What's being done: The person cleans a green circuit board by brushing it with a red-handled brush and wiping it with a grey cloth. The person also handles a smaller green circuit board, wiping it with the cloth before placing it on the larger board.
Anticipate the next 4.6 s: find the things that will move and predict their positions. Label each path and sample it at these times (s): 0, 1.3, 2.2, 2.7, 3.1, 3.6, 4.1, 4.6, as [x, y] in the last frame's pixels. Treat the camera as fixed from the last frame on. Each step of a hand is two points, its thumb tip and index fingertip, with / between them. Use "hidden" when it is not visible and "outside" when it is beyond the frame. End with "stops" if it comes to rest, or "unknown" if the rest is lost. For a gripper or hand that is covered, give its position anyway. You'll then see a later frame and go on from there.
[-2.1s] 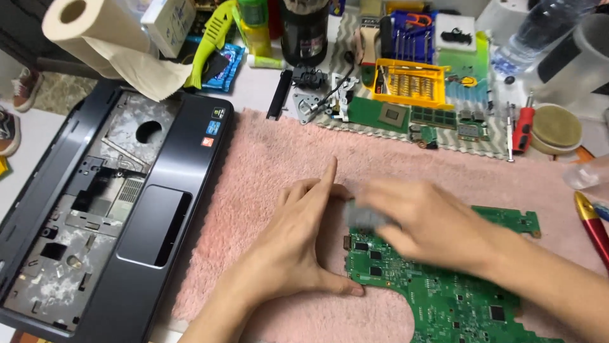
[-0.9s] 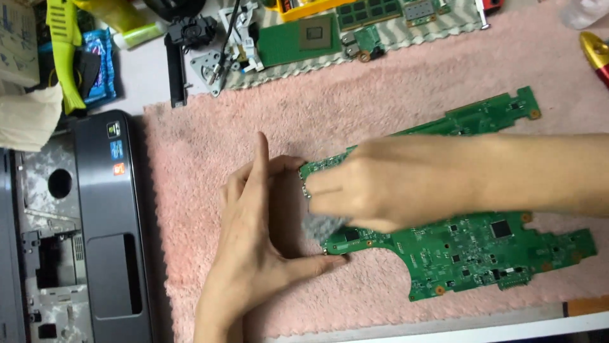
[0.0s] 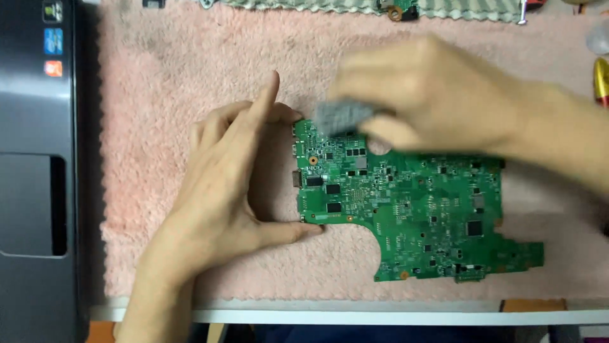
large green circuit board: [419, 195] [397, 193] [426, 187] [436, 192] [438, 194] [436, 191] [430, 195] [424, 201]
grey cloth: [343, 116] [311, 222] [353, 244] [355, 237] [347, 127] [338, 118] [323, 137] [317, 160]
left hand: [321, 234]/[269, 78] [315, 239]/[253, 87] [316, 231]/[279, 83] [322, 230]/[284, 81] [321, 234]/[285, 81] [318, 231]/[277, 74] [317, 232]/[258, 68] [314, 232]/[250, 66]
right hand: [362, 104]/[339, 113] [309, 242]/[306, 229] [350, 228]/[355, 233] [339, 227]/[366, 220] [330, 110]/[355, 107] [325, 100]/[339, 99] [316, 97]/[310, 124] [341, 132]/[306, 149]

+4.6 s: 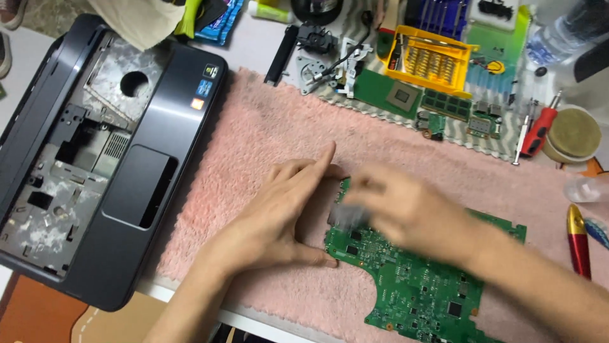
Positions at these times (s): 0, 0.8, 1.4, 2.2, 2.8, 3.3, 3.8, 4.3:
grey cloth: [350, 215] [365, 191] [336, 273] [357, 228] [372, 242] [395, 201] [365, 260] [379, 239]
left hand: [333, 270]/[330, 145] [337, 270]/[333, 146] [329, 270]/[331, 150] [337, 272]/[335, 149] [348, 281]/[365, 167] [350, 278]/[370, 178] [349, 278]/[368, 181] [347, 279]/[366, 182]
right hand: [372, 201]/[345, 205] [375, 187]/[364, 186] [344, 261]/[341, 265] [382, 191]/[355, 223] [374, 242]/[360, 238] [404, 174]/[387, 192] [374, 271]/[366, 259] [395, 238]/[377, 228]

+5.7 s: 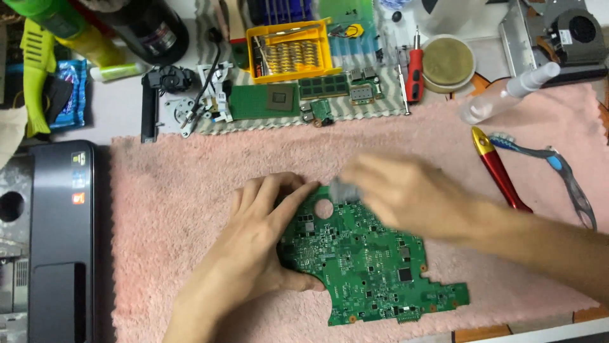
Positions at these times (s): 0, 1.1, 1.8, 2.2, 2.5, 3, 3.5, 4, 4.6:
large green circuit board: [364, 248] [363, 245] [363, 243] [363, 241] [360, 244] [350, 249] [355, 244] [358, 242] [372, 237]
grey cloth: [344, 190] [332, 304] [335, 282] outside [340, 270] [369, 194] [402, 188] [456, 190] [532, 188]
left hand: [321, 297]/[314, 179] [317, 286]/[320, 179] [326, 289]/[317, 181] [324, 290]/[317, 179] [323, 293]/[315, 180] [303, 295]/[285, 187] [304, 287]/[280, 189] [330, 295]/[304, 175] [335, 266]/[308, 180]
right hand: [362, 184]/[338, 181] [342, 291]/[351, 300] [355, 261]/[342, 266] [352, 328]/[375, 333] [341, 265]/[343, 264] [355, 196]/[353, 181] [402, 188]/[413, 178] [451, 179]/[465, 168] [515, 178]/[539, 146]

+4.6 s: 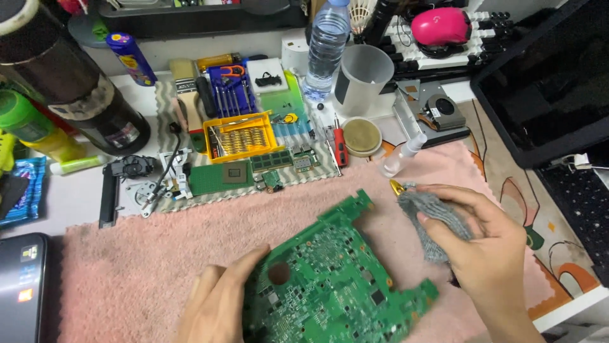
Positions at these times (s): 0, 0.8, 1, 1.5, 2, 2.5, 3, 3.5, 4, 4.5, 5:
large green circuit board: [325, 286] [313, 287] [306, 282] [303, 278] [305, 278] [308, 277] [304, 278] [305, 278] [310, 279] [307, 280] [317, 280]
grey cloth: [433, 224] [338, 207] [320, 204] [306, 226] [315, 216] [324, 206] hidden hidden hidden hidden hidden
left hand: [297, 319]/[265, 243] [230, 319]/[217, 285] [291, 340]/[215, 287] [291, 336]/[227, 287] [297, 336]/[230, 287] [300, 333]/[230, 284] [289, 334]/[228, 286] [288, 336]/[228, 286] [296, 336]/[230, 285] [296, 342]/[224, 289] outside/[223, 288]
right hand: [421, 218]/[428, 193] [310, 256]/[282, 236] [341, 213]/[315, 191] [338, 224]/[299, 217] [325, 285]/[278, 254] [365, 213]/[317, 197] [349, 223]/[307, 219] [351, 250]/[297, 248] [363, 216]/[312, 215] [360, 221]/[307, 219] [295, 304]/[263, 293]

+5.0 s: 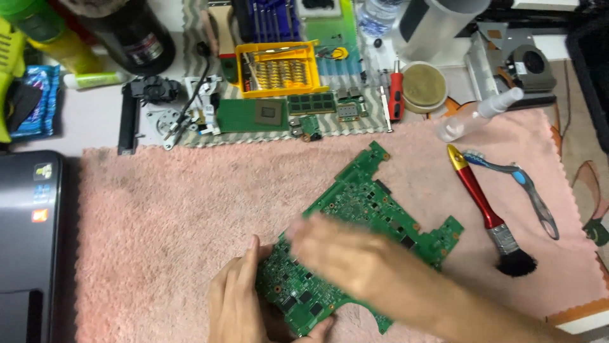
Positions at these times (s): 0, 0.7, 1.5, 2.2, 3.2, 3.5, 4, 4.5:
large green circuit board: [355, 251] [354, 249] [339, 253] [319, 258] [325, 266] [343, 274] [368, 276] [371, 278]
grey cloth: hidden [416, 195] [329, 194] [378, 165] [258, 269] [278, 279] [308, 294] [333, 306]
left hand: [329, 321]/[249, 242] [334, 310]/[249, 242] [224, 280]/[221, 250] [291, 338]/[215, 255] outside/[191, 263] outside/[178, 273] outside/[225, 275] [336, 340]/[250, 257]
right hand: [322, 269]/[291, 253] [413, 177]/[396, 173] [348, 207]/[326, 185] [395, 174]/[376, 143] [299, 280]/[254, 261] outside/[266, 303] [339, 279]/[277, 255] [375, 341]/[323, 301]

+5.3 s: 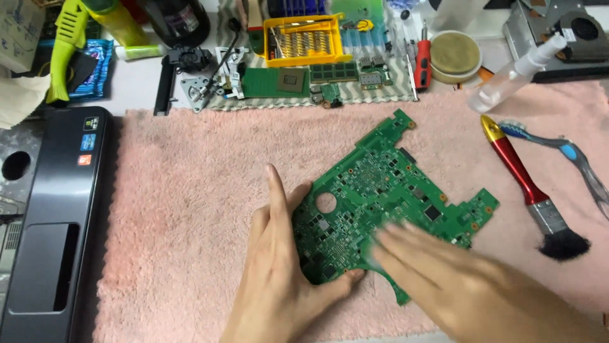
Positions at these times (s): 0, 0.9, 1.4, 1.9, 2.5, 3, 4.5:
large green circuit board: [376, 212] [379, 216] [386, 212] [388, 211] [370, 226] [364, 225] [363, 224]
grey cloth: [373, 250] [407, 247] [426, 246] [433, 217] [401, 184] [375, 157] [406, 155]
left hand: [362, 274]/[267, 168] [375, 279]/[291, 159] [377, 278]/[296, 157] [374, 278]/[303, 149] [328, 286]/[313, 125] [327, 278]/[346, 192] [330, 282]/[340, 191]
right hand: [417, 297]/[371, 252] [390, 202]/[331, 176] [539, 292]/[419, 256] [464, 280]/[412, 242] [419, 180]/[362, 146] [426, 197]/[377, 149] [428, 192]/[401, 147]

